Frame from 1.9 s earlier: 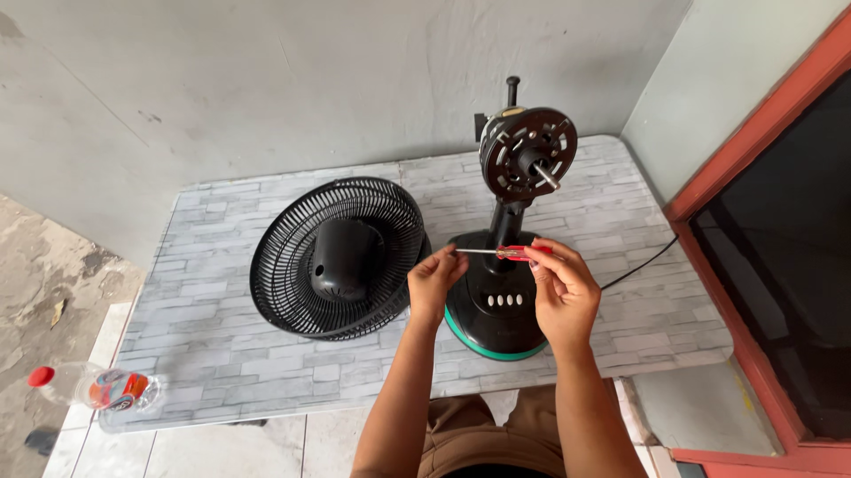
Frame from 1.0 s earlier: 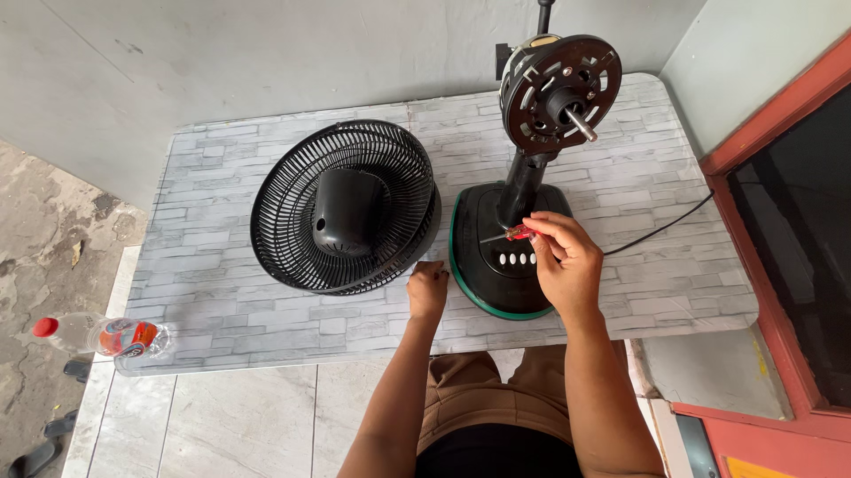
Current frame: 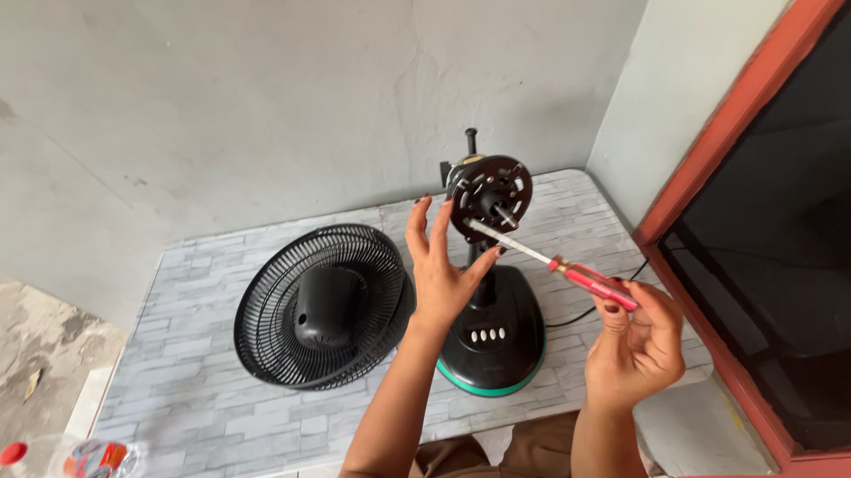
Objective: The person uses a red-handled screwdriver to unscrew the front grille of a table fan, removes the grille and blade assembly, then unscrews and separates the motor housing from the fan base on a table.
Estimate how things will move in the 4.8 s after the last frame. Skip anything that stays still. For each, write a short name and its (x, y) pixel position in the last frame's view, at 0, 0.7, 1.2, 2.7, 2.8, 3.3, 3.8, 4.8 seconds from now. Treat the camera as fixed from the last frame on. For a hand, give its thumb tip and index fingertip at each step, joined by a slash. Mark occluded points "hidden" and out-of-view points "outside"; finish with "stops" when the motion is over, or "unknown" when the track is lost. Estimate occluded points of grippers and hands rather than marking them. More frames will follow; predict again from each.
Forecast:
red-handled screwdriver: (566, 270) (556, 237) (557, 237) (548, 226) (550, 225) (551, 229) (558, 223) (559, 224)
left hand: (498, 252)/(448, 201) (510, 226)/(475, 172) stops
right hand: (609, 297)/(628, 285) (587, 268)/(606, 255) (591, 267)/(609, 257) (583, 257)/(592, 242) (578, 258)/(594, 240) (577, 252)/(614, 240) (589, 245)/(607, 226) (592, 253)/(613, 234)

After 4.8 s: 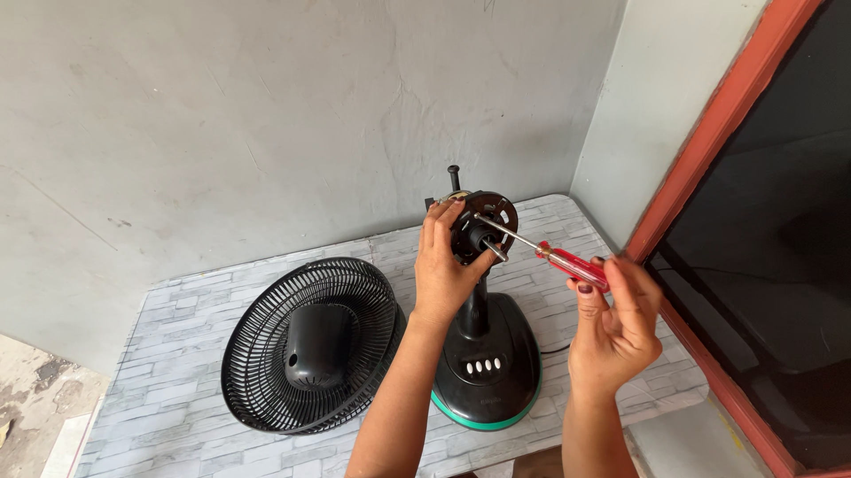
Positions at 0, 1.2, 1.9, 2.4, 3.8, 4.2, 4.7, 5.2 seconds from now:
right hand: (585, 280)/(605, 261) (590, 280)/(598, 265) (588, 281)/(605, 271) (581, 283)/(602, 273) (581, 286)/(592, 275) (586, 284)/(598, 269) (579, 287)/(591, 274) (582, 287)/(597, 269)

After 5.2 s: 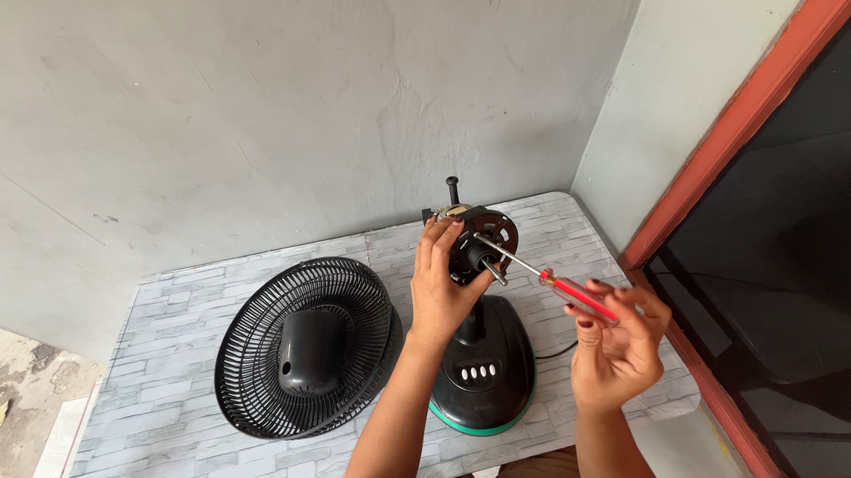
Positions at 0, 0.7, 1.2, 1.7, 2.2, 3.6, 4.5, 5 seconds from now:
left hand: (499, 267)/(459, 222) (499, 267)/(458, 222) (499, 267)/(458, 221) (497, 269)/(459, 222) (497, 269)/(459, 223) (471, 247)/(459, 224) stops
right hand: (587, 314)/(604, 297) (582, 319)/(603, 299) (591, 316)/(611, 298) (582, 316)/(599, 307) (591, 316)/(613, 298) (606, 307)/(627, 287) (603, 304)/(624, 280) (596, 311)/(610, 295)

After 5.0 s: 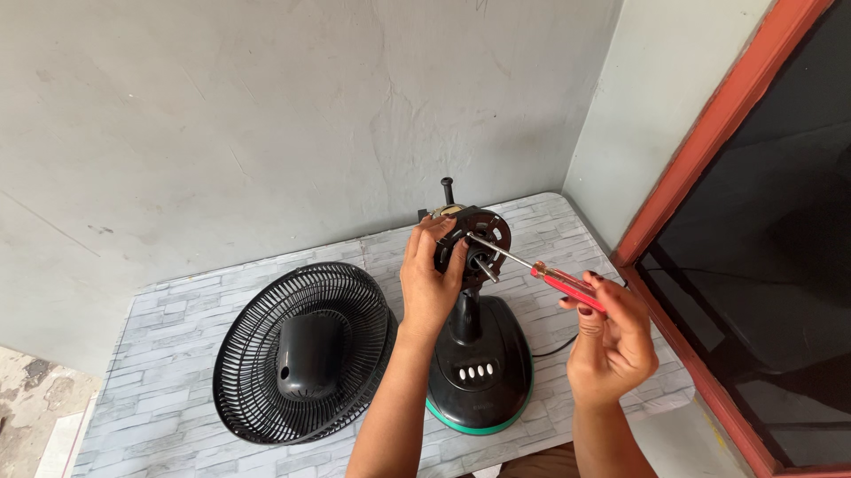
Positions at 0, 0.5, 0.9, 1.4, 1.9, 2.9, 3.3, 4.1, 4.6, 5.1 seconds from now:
right hand: (585, 303)/(597, 287) (578, 310)/(588, 297) (584, 308)/(598, 288) (579, 308)/(587, 296) (571, 308)/(586, 297) (580, 308)/(587, 301) (580, 311)/(595, 294) (584, 310)/(598, 291) (578, 314)/(605, 307) (575, 312)/(596, 300)

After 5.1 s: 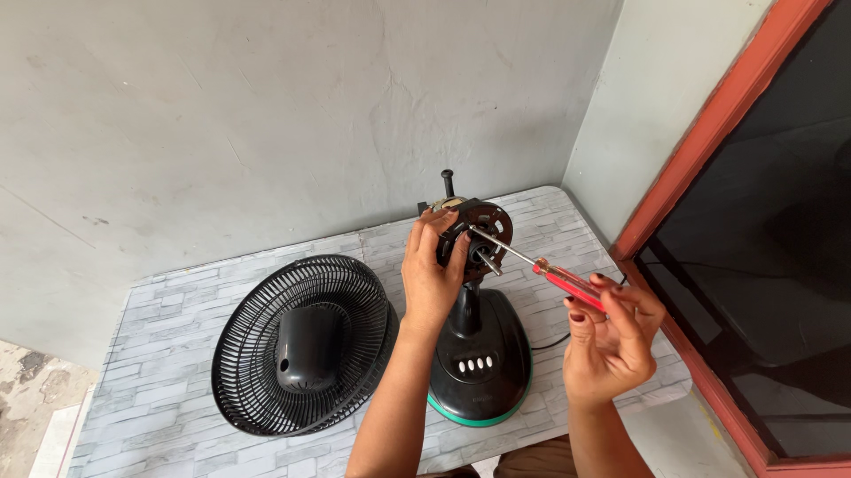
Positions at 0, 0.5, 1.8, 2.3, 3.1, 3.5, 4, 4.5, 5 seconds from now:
left hand: (468, 235)/(453, 217) (467, 236)/(452, 217) (468, 235)/(452, 215) (468, 235)/(452, 216) (468, 236)/(453, 218) (468, 237)/(453, 218) (468, 235)/(453, 218) (468, 235)/(453, 216) (472, 233)/(470, 219)

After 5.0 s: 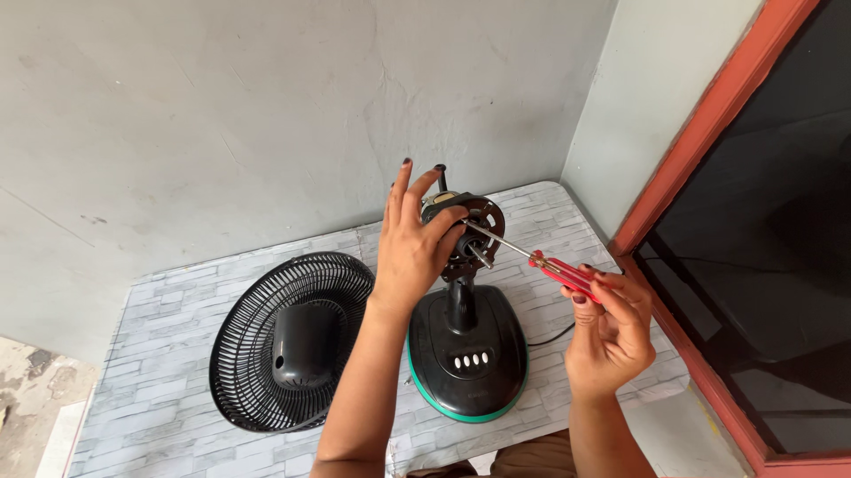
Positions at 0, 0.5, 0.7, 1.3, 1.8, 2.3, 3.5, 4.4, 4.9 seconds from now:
red-handled screwdriver: (543, 262) (550, 263) (560, 270) (507, 318) (468, 324) (461, 324) (549, 278) (526, 270) (521, 265)
left hand: (463, 227)/(461, 213) (473, 228)/(471, 218) (471, 230)/(471, 223) (410, 326)/(408, 319) (408, 375)/(407, 369) (410, 370)/(408, 359) (478, 254)/(446, 192) (473, 250)/(440, 200) (468, 252)/(437, 201)
right hand: (579, 292)/(589, 282) (590, 294)/(597, 283) (604, 305)/(614, 295) (546, 326)/(547, 316) (487, 326)/(482, 317) (476, 326)/(471, 316) (579, 313)/(600, 306) (549, 297)/(569, 290) (547, 294)/(550, 279)

